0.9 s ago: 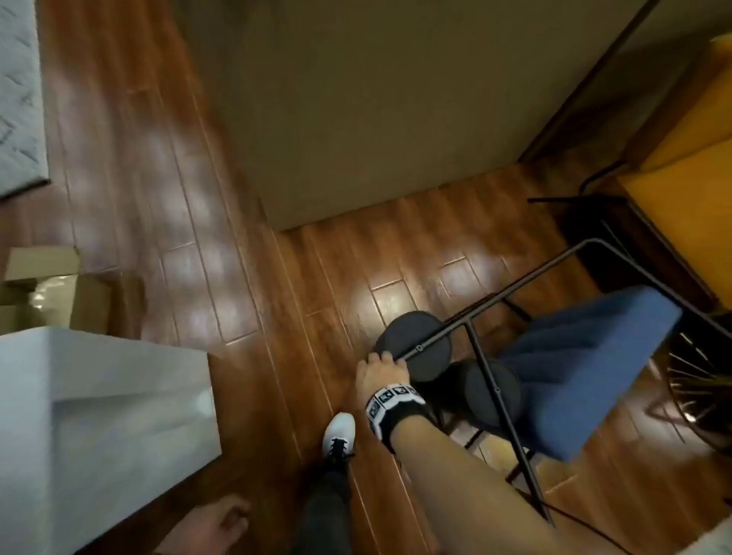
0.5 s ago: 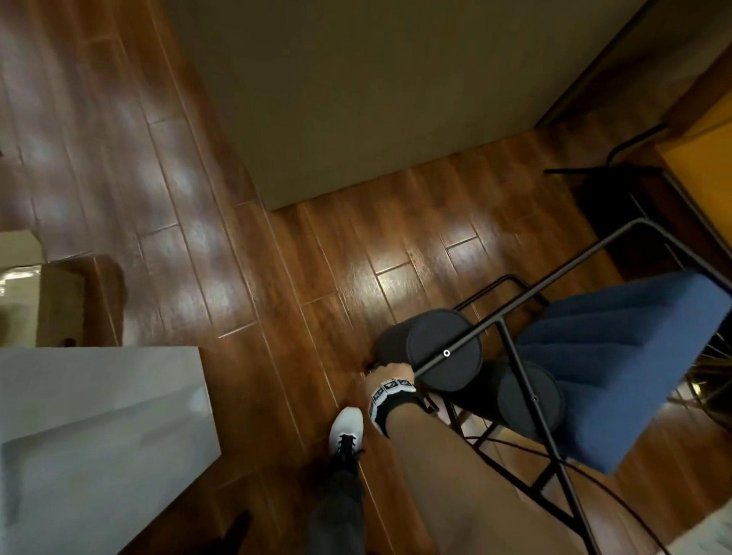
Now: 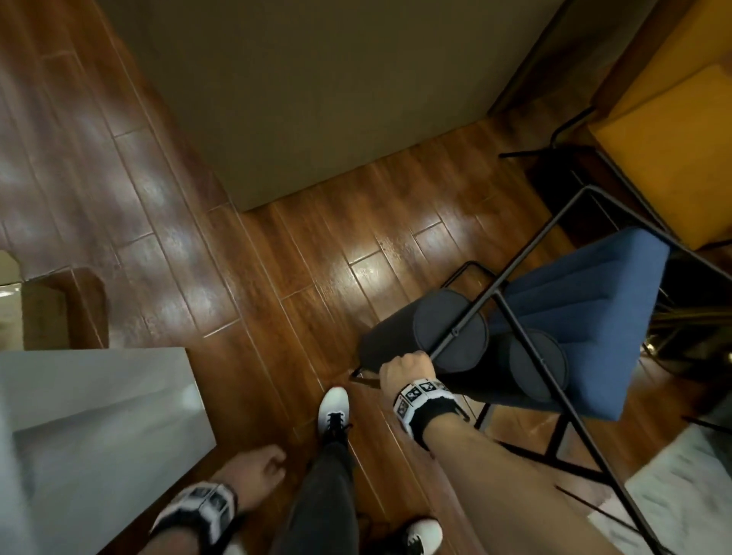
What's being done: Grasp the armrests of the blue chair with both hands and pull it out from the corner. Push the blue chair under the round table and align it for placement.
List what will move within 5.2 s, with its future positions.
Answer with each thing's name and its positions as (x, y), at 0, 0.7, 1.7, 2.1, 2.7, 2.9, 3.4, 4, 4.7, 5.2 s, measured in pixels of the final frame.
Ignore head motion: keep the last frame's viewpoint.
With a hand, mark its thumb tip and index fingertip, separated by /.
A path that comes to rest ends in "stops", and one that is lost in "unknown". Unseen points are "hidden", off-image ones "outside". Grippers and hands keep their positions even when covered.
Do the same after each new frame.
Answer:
blue armchair with black metal frame and gray bolster: (538, 338) (694, 501) outside outside hidden hidden hidden hidden hidden hidden
left hand: (285, 469)/(288, 459) (476, 538)/(466, 536) outside outside unknown
right hand: (386, 368)/(391, 376) outside outside outside unknown

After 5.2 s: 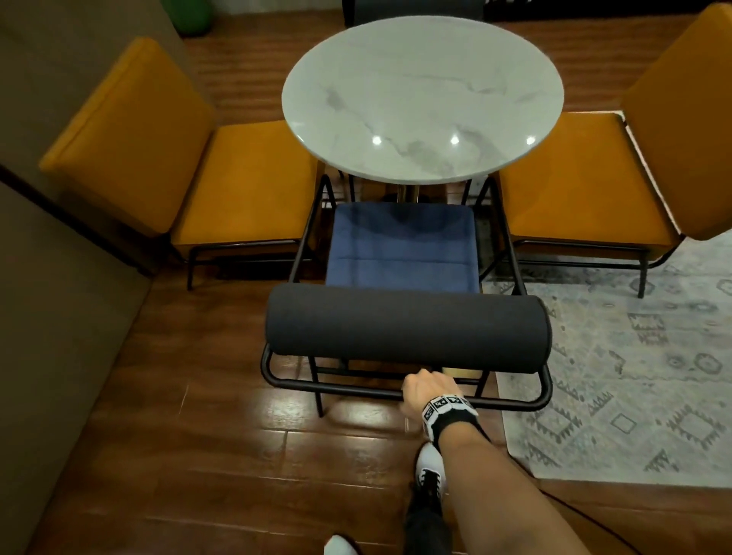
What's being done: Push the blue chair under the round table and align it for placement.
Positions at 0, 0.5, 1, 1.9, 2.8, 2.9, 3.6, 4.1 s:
blue armchair with black metal frame and gray bolster: hidden hidden (409, 279) (411, 320) (405, 311) (403, 313) (407, 311) (409, 298)

